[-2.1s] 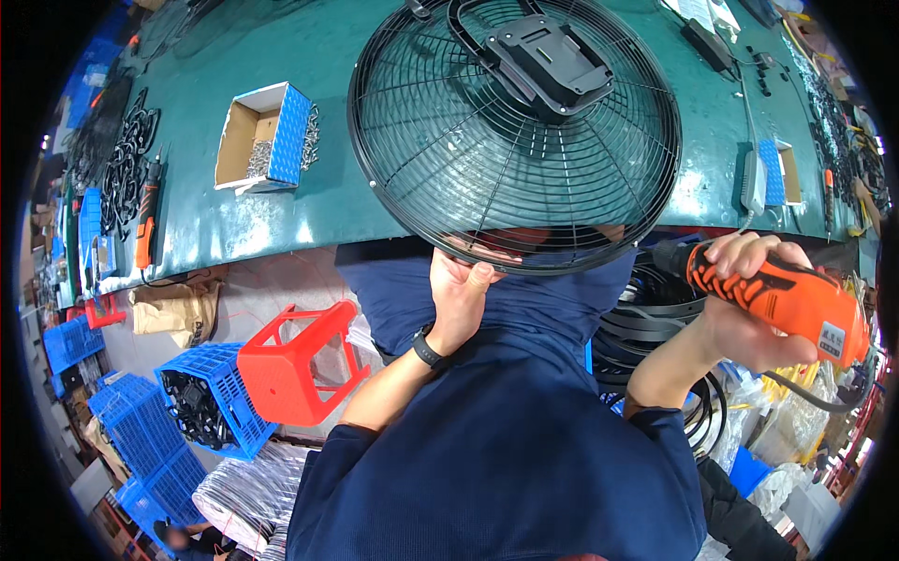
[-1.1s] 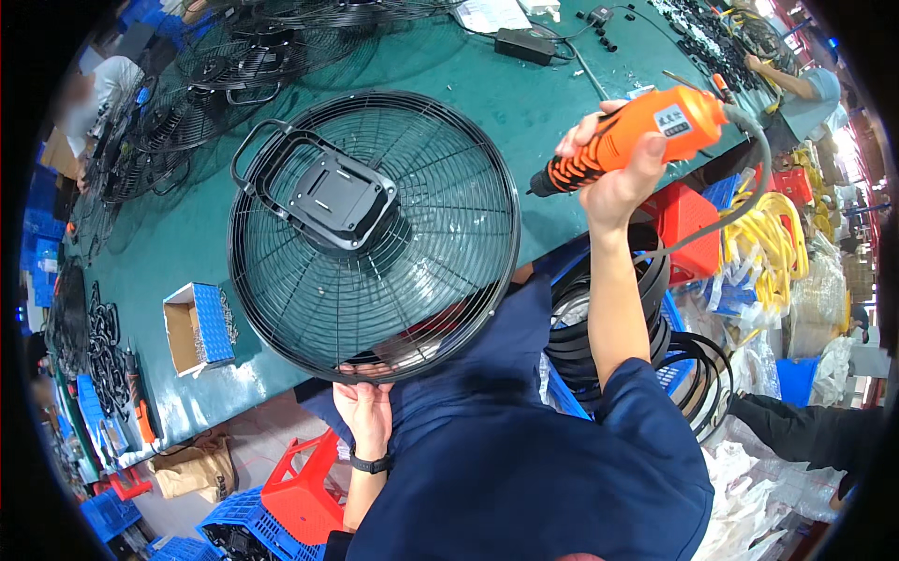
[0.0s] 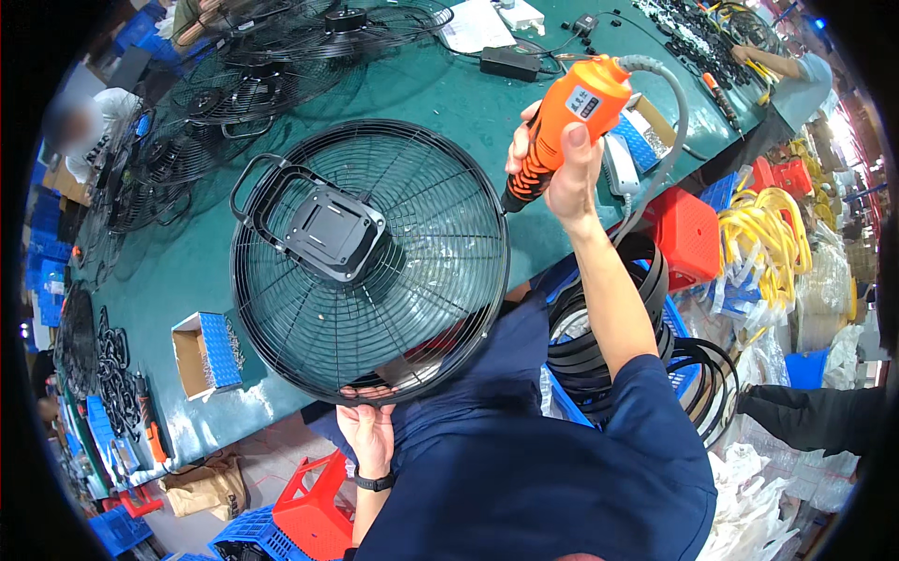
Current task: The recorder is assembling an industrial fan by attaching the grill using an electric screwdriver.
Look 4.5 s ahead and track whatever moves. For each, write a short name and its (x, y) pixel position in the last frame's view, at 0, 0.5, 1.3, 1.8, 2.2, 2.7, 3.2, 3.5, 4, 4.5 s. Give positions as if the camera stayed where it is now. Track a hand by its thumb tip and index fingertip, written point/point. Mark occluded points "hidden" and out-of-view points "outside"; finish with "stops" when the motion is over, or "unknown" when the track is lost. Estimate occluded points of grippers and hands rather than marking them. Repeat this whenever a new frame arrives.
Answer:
orange electric screwdriver: (566, 129) (643, 166) (481, 355) (597, 369) (641, 393) (670, 369) (676, 376) (626, 398) (479, 465) (475, 490)
left hand: (361, 410)/(353, 387) (363, 390)/(372, 375) (375, 387)/(375, 371) (320, 387)/(324, 385) (217, 354)/(212, 354) (196, 356)/(193, 356) (191, 354)/(189, 351) (239, 391)/(239, 383) (391, 405)/(407, 404) (364, 404)/(375, 403)
right hand: (579, 122)/(530, 118) (720, 166)/(638, 108) (685, 493)/(404, 335) (704, 467)/(620, 315) (722, 474)/(674, 347) (770, 413)/(695, 318) (756, 435)/(711, 321) (707, 466)/(673, 367) (541, 527)/(486, 456) (453, 545)/(414, 489)

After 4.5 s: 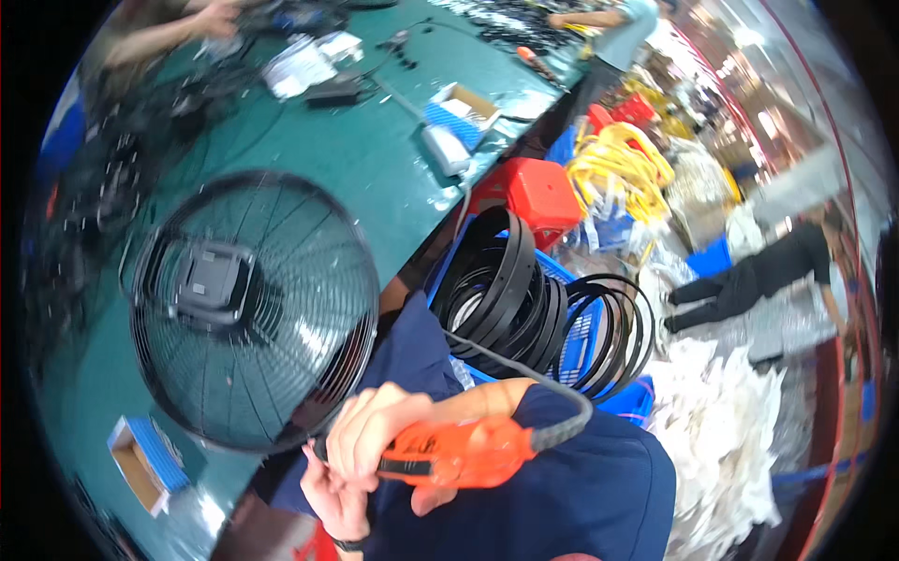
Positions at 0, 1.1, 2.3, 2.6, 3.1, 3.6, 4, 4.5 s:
black wire fan grill with motor: (254, 311) (254, 311) (264, 317) (262, 309) (259, 310) (263, 312) (267, 320) (277, 329)
orange electric screwdriver: (428, 453) (409, 456) (340, 469) (326, 464) (379, 426) (371, 450) (342, 464) (345, 459)
small silver screw: hidden (336, 418) (279, 454) (273, 459) (298, 445) (294, 444) (289, 444) (311, 433)
left hand: (306, 446)/(315, 441) (336, 422)/(351, 425) (364, 405)/(332, 400) (361, 397)/(325, 391) (353, 401)/(323, 394) (357, 399)/(322, 394) (365, 401)/(329, 398) (377, 404)/(339, 407)
right hand: (440, 517)/(373, 477) (475, 499)/(412, 459) (386, 521)/(327, 466) (375, 516)/(310, 455) (454, 463)/(361, 392) (432, 501)/(355, 436) (389, 524)/(330, 465) (372, 526)/(328, 477)

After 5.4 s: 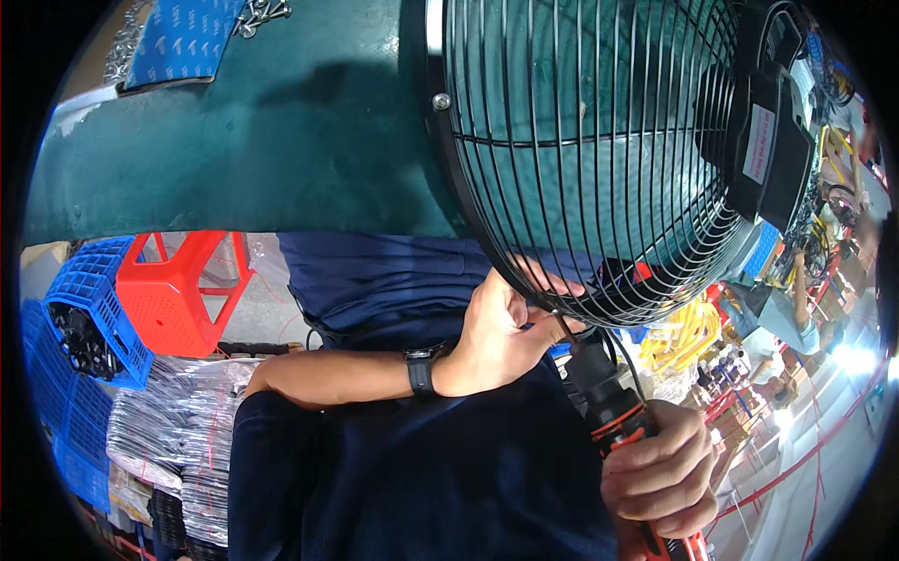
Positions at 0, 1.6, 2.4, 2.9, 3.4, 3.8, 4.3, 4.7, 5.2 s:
black wire fan grill with motor: (611, 140) (660, 120) (658, 122) (657, 127) (655, 120) (661, 115) (652, 137) (644, 140) (646, 146)
orange electric screwdriver: (641, 463) (665, 475) (659, 464) (636, 472) (662, 472) (695, 467) (705, 445) (691, 429) (685, 424)
small silver screw: (556, 313) (546, 315) (541, 276) (541, 270) (536, 268) (540, 289) hidden hidden hidden
left hand: (572, 326)/(548, 284) (556, 258)/(549, 235) (557, 269)/(541, 256) (565, 280)/(537, 270) (559, 288)/(553, 265) (561, 275)/(547, 263) (471, 188)/(516, 215) (526, 277)/(527, 237) (511, 267)/(522, 242)
right hand: (624, 549)/(659, 519) (636, 548)/(710, 506) outside/(704, 523) (601, 560)/(648, 528) (625, 558)/(685, 518) (667, 552)/(747, 491) (696, 501)/(742, 454) (684, 462)/(714, 425) (679, 457)/(709, 419)

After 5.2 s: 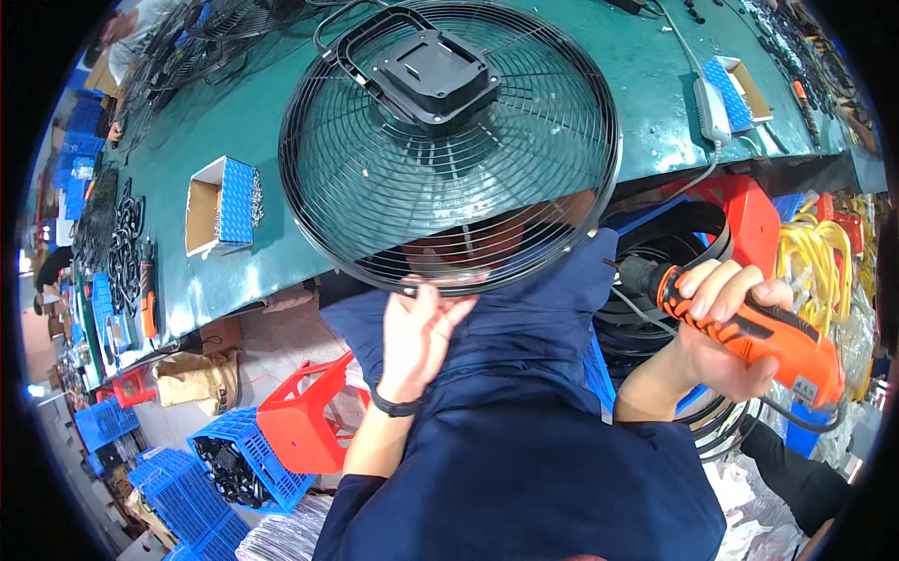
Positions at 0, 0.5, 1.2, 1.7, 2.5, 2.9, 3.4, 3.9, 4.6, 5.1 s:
black wire fan grill with motor: (449, 147) (421, 158) (423, 162) (423, 165) (422, 167) (421, 170) (422, 171) (425, 171) (415, 132) (420, 132)
orange electric screwdriver: (737, 325) (672, 347) (650, 304) (648, 302) (638, 316) (635, 311) (645, 303) (639, 309) (560, 265) (507, 227)
left hand: (421, 280)/(441, 266) (481, 299)/(478, 265) (492, 300)/(486, 268) (493, 301)/(484, 270) (497, 300)/(483, 273) (496, 300)/(489, 270) (497, 300)/(487, 269) (498, 300)/(492, 267) (468, 237)/(491, 253) (476, 237)/(503, 254)
right hand: (773, 385)/(768, 288) (722, 441)/(723, 327) (733, 389)/(695, 252) (748, 386)/(700, 248) (717, 420)/(673, 280) (706, 425)/(674, 273) (736, 404)/(690, 250) (721, 417)/(676, 267) (640, 388)/(556, 194) (545, 366)/(489, 183)

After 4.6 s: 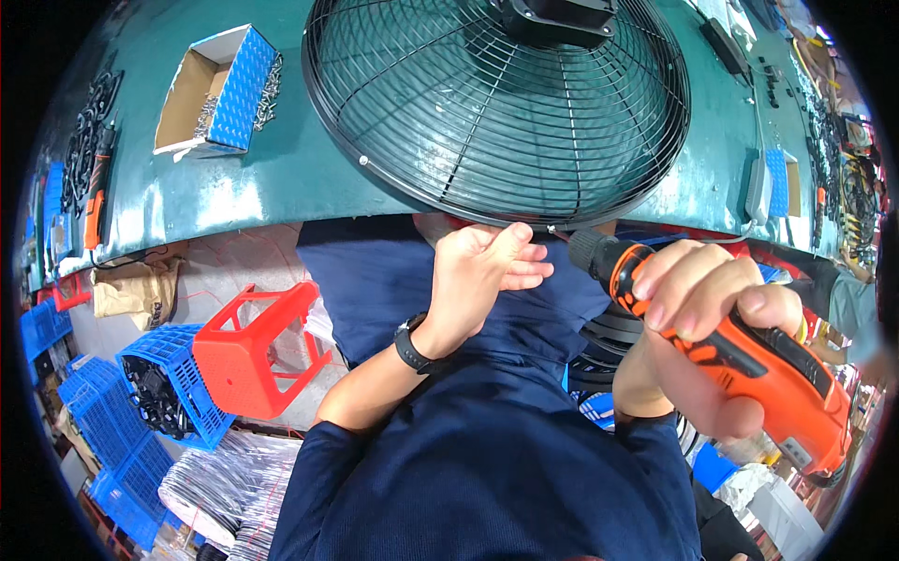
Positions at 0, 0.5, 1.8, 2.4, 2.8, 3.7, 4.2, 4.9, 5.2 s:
black wire fan grill with motor: (497, 81) (498, 82) (482, 82) (492, 70) (511, 56) (477, 52) (466, 60) (463, 65) (459, 69)
orange electric screwdriver: (719, 348) (721, 318) (698, 338) (724, 302) (755, 217) (726, 314) (675, 362) (643, 381) (646, 373)
left hand: (522, 221)/(532, 243) (532, 225)/(544, 248) (468, 158)/(466, 85) (476, 145)/(471, 78) (457, 167)/(442, 85) (497, 251)/(514, 181) (512, 221)/(520, 188) (516, 224)/(527, 192) (518, 226)/(525, 196)
right hand: (735, 457)/(766, 306) (719, 449)/(744, 276) (724, 442)/(749, 321) (727, 418)/(742, 234) (772, 205)/(743, 178) (757, 372)/(744, 276) (672, 467)/(722, 360) (620, 471)/(668, 394) (614, 459)/(656, 383)

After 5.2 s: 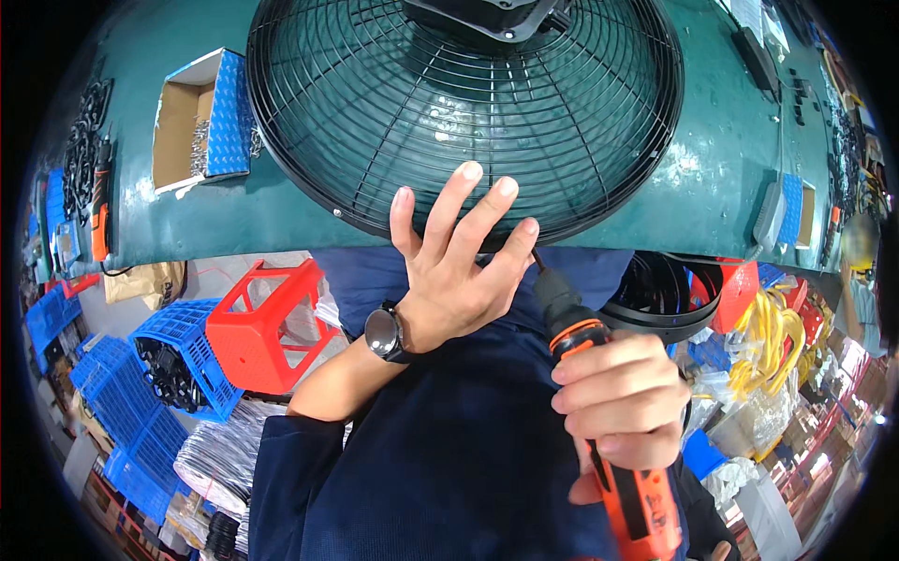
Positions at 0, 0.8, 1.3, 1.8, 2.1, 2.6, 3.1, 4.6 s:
black wire fan grill with motor: (466, 87) (474, 54) (475, 68) (477, 61) (482, 57) (483, 49) (467, 47) (813, 261)
orange electric screwdriver: (612, 418) (675, 408) (690, 415) (738, 259) (714, 164) (725, 165) (725, 165) hidden
left hand: (519, 253)/(527, 230) (516, 268)/(518, 238) (511, 246)/(524, 221) (488, 240)/(507, 204) (458, 248)/(481, 206) (364, 265)/(360, 229) (366, 269)/(376, 248) (621, 302)/(704, 203)
right hand: (569, 488)/(611, 441) (596, 455)/(651, 359) (612, 453)/(670, 354) (769, 243)/(749, 212) (759, 153)/(744, 136) (683, 134)/(697, 123) (413, 13)/outside (802, 335)/(812, 283)

